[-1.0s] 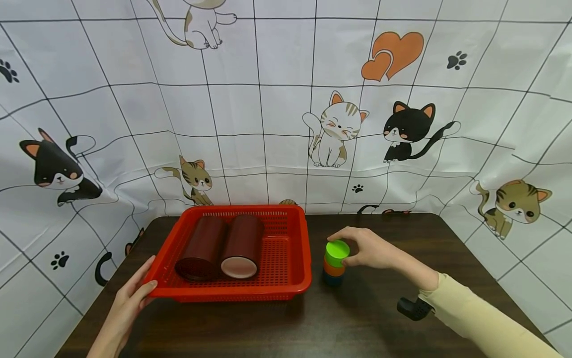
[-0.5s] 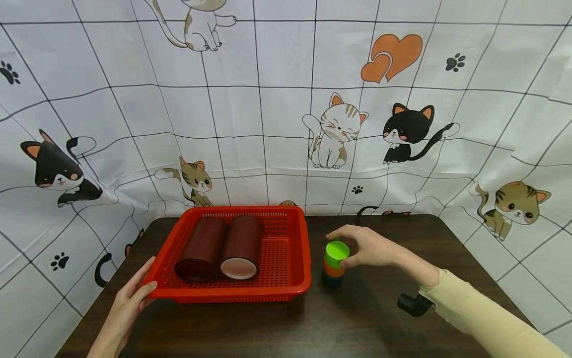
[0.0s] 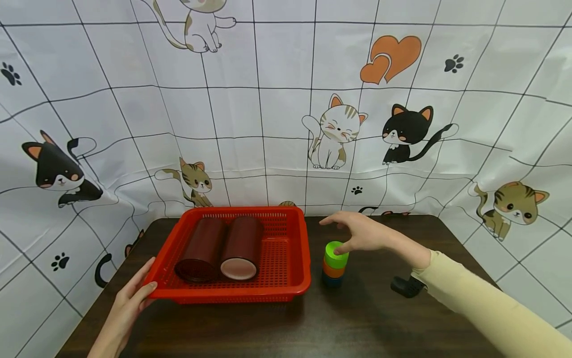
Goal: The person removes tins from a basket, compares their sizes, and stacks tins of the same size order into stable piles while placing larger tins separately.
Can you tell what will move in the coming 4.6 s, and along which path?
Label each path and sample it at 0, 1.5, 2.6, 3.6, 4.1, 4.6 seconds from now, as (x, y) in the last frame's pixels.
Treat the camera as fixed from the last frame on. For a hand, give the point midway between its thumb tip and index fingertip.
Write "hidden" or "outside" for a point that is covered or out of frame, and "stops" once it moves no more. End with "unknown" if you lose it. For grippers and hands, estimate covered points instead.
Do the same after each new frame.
right hand: (324, 237) (262, 217) (234, 249) (235, 267) stops

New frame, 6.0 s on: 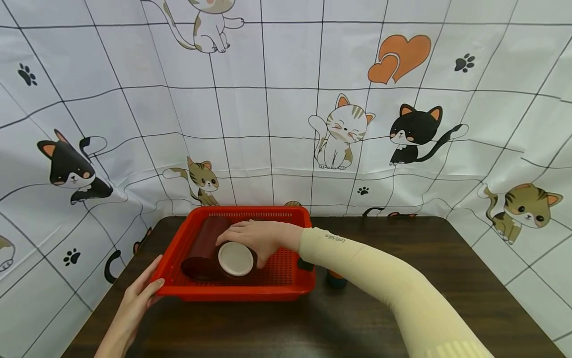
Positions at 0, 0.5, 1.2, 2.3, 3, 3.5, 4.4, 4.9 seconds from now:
maroon tin with white end: (244, 252) (243, 251) (241, 248) (246, 226) (256, 224) (269, 218) (335, 207) (368, 209)
right hand: (233, 258) (231, 259) (231, 251) (239, 216) (250, 207) (267, 201) (338, 187) (373, 189)

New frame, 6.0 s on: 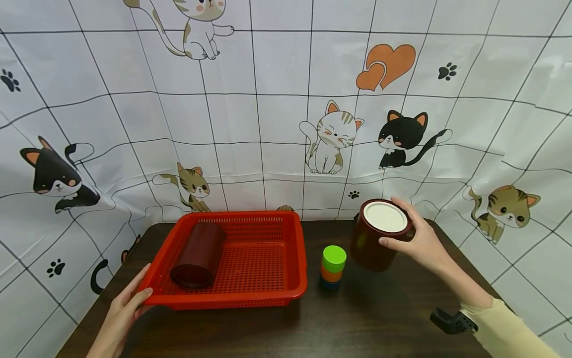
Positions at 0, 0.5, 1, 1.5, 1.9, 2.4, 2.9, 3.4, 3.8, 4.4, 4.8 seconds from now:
maroon tin with white end: (380, 235) (382, 246) (379, 258) (377, 266) (377, 267) (378, 266) (377, 266) (377, 266) (372, 269) stops
right hand: (383, 217) (382, 230) (380, 240) (378, 247) (377, 249) (379, 249) (379, 250) (380, 249) (380, 245) (362, 218) (332, 215)

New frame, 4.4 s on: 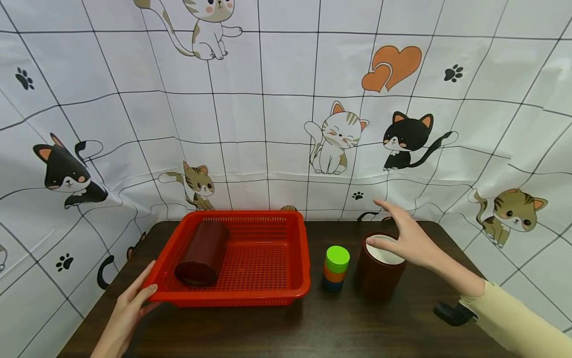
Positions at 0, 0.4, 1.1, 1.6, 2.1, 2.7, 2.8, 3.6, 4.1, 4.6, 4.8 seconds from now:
right hand: (367, 218) (336, 215) (287, 214) (263, 216) (241, 222) (218, 234) (214, 235) (196, 265) (194, 269) stops

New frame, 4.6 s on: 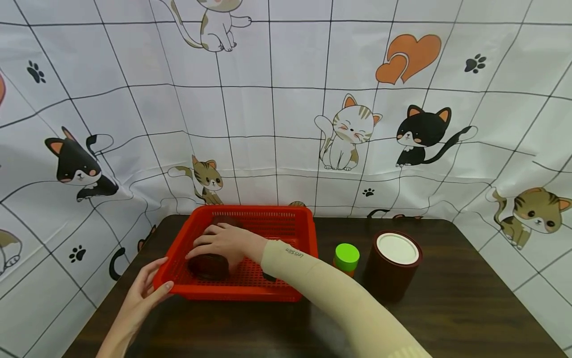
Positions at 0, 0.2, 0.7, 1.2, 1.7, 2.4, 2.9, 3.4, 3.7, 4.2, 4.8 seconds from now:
all-maroon tin: (214, 250) (216, 249) (224, 252) (225, 252) (231, 244) (235, 226) (237, 220) (254, 213) (274, 210) (321, 209) (378, 202)
right hand: (204, 266) (205, 266) (209, 267) (207, 259) (213, 240) (222, 219) (229, 206) (249, 194) (273, 190) (325, 187) (384, 180)

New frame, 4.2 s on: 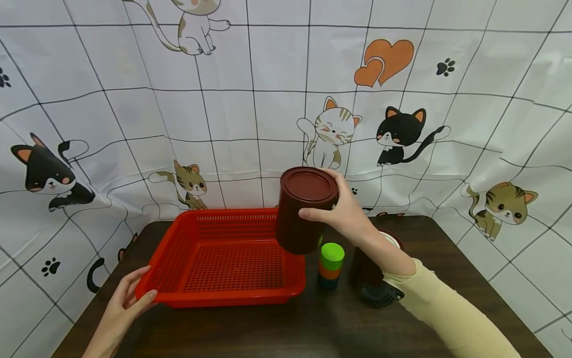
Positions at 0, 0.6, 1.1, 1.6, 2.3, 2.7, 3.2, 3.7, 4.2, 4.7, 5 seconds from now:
all-maroon tin: (305, 210) (360, 201) (396, 200) (422, 199) (442, 203) (447, 218) (442, 236) (433, 249) (429, 257) (429, 261) (427, 262)
right hand: (307, 187) (364, 180) (400, 180) (429, 181) (449, 186) (455, 202) (450, 221) (438, 234) (432, 242) stops

